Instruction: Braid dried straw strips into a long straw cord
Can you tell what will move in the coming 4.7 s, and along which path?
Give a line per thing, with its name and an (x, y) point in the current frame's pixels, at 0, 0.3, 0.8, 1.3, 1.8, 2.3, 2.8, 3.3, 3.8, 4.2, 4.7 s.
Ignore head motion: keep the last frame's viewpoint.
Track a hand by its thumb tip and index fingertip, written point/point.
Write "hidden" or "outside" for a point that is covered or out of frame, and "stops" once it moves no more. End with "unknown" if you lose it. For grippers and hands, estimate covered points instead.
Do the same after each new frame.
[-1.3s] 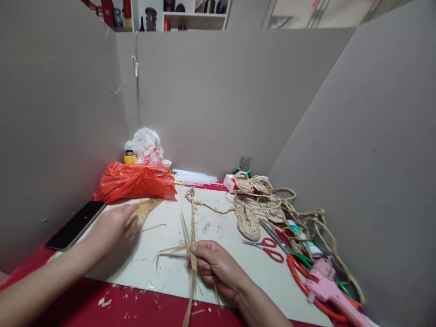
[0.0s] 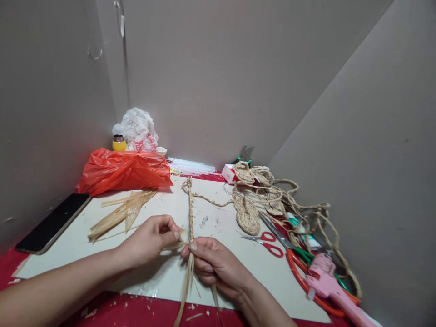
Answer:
dried straw strip: (174, 244) (183, 245) hidden hidden hidden hidden hidden hidden hidden hidden hidden
left hand: (185, 234)/(178, 237) (188, 245)/(180, 246) (182, 249)/(182, 252) (182, 252)/(182, 253) (182, 253)/(182, 250) (184, 253)/(186, 253) (191, 272)/(191, 260) (189, 256)/(191, 256) (185, 257)/(186, 268) (186, 254)/(182, 266) (186, 257)/(180, 270)
right hand: (191, 243)/(184, 255) (189, 244)/(185, 258) (183, 250)/(188, 267) (184, 256)/(196, 270) (176, 256)/(180, 277) (183, 249)/(195, 267) (187, 254)/(198, 268) (186, 252)/(189, 274) (187, 254)/(188, 270) (183, 257)/(189, 269) (185, 261)/(190, 278)

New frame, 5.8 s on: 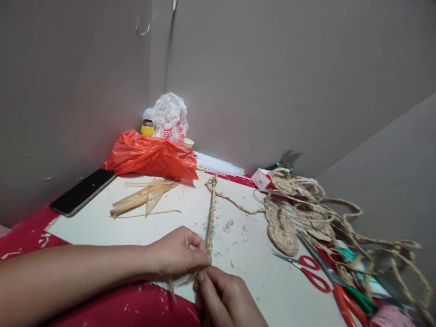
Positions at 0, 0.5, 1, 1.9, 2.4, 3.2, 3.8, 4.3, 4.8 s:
left hand: (209, 262)/(204, 266) (216, 258)/(205, 260) (210, 261)/(201, 262) (205, 272)/(213, 267) (199, 240)/(203, 245) (208, 261)/(201, 275) (207, 265)/(201, 277) (219, 264)/(209, 273) (209, 267)/(205, 280)
right hand: (194, 276)/(201, 304) (219, 243)/(212, 249) unknown

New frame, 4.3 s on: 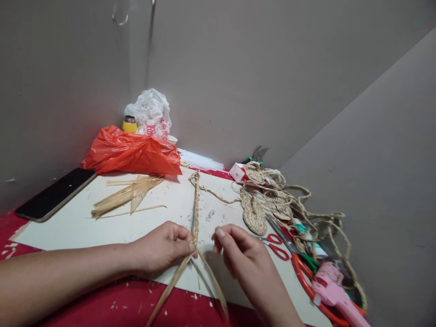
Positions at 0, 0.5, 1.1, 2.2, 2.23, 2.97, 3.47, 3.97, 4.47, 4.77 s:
braided straw cord: (196, 213) (194, 213) (191, 215) (194, 211) (193, 211) (190, 212) (193, 201) (204, 173) (192, 158) (188, 160)
left hand: (202, 248)/(194, 259) (194, 254)/(191, 266) (179, 288)/(183, 282) (195, 246)/(189, 262) (195, 246)/(189, 261) (199, 249)/(188, 259) unknown
right hand: (209, 236)/(210, 257) (191, 246)/(200, 273) (187, 247)/(195, 269) (191, 251)/(193, 271) (193, 251)/(195, 270) (208, 233)/(212, 254) (194, 174)/(198, 176) (215, 148)/(214, 149) (198, 158)/(198, 161) (189, 166)/(187, 169)

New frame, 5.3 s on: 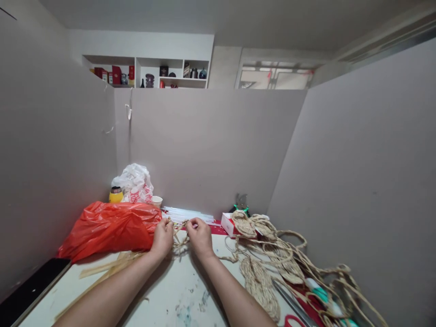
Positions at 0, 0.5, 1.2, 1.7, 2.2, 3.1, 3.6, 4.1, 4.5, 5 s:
braided straw cord: (179, 236) (186, 239) (205, 213) (200, 233) (185, 226) (197, 234) (198, 229) (202, 234) (196, 227) (201, 229)
left hand: (173, 222)/(172, 227) (179, 228)/(178, 232) (177, 223)/(177, 232) (177, 224)/(177, 234) (183, 229)/(185, 238) (198, 238)/(200, 242) (198, 236)/(197, 223) (194, 240)/(199, 232) (188, 241)/(196, 230) (192, 250)/(198, 230)
right hand: (191, 223)/(189, 227) (196, 219)/(197, 221) (250, 201)/(250, 200) (224, 215)/(222, 207) unknown

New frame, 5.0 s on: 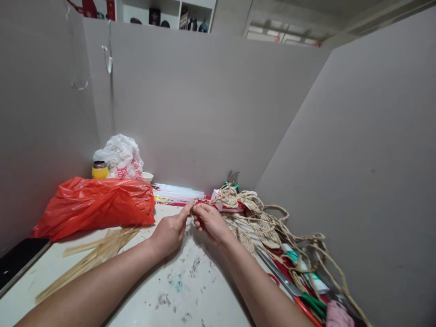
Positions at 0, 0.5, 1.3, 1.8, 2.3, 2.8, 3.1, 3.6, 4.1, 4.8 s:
braided straw cord: (193, 205) (198, 217) (187, 216) (179, 215) stops
left hand: (183, 225)/(190, 206) (194, 229)/(203, 216) (190, 225)/(190, 223) (184, 217)/(182, 226) (183, 221)/(182, 221) unknown
right hand: (192, 209)/(195, 215) (201, 205)/(204, 212) (186, 204)/(186, 210) (180, 208)/(179, 208) (187, 208)/(189, 217) (184, 222)/(190, 223) (183, 225)/(189, 228) (189, 226)/(191, 227) (180, 233)/(181, 241) (182, 216)/(179, 228)

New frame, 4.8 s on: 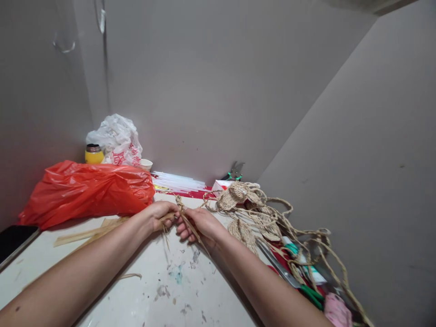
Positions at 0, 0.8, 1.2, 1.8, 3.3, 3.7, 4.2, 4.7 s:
braided straw cord: (181, 205) (177, 207) (179, 221) (179, 210) (182, 206) stops
left hand: (180, 212)/(179, 212) (180, 215)/(178, 214) (179, 218)/(177, 216) (178, 214)/(177, 213) (181, 218)/(182, 212) (182, 218)/(183, 213) (184, 220)/(184, 215) (181, 218)/(177, 223)
right hand: (183, 206)/(179, 219) (192, 211)/(188, 209) (174, 201)/(173, 199) (190, 223)/(187, 221) (180, 220)/(181, 223) (182, 222)/(182, 224) (181, 217)/(188, 221) (181, 220)/(187, 224)

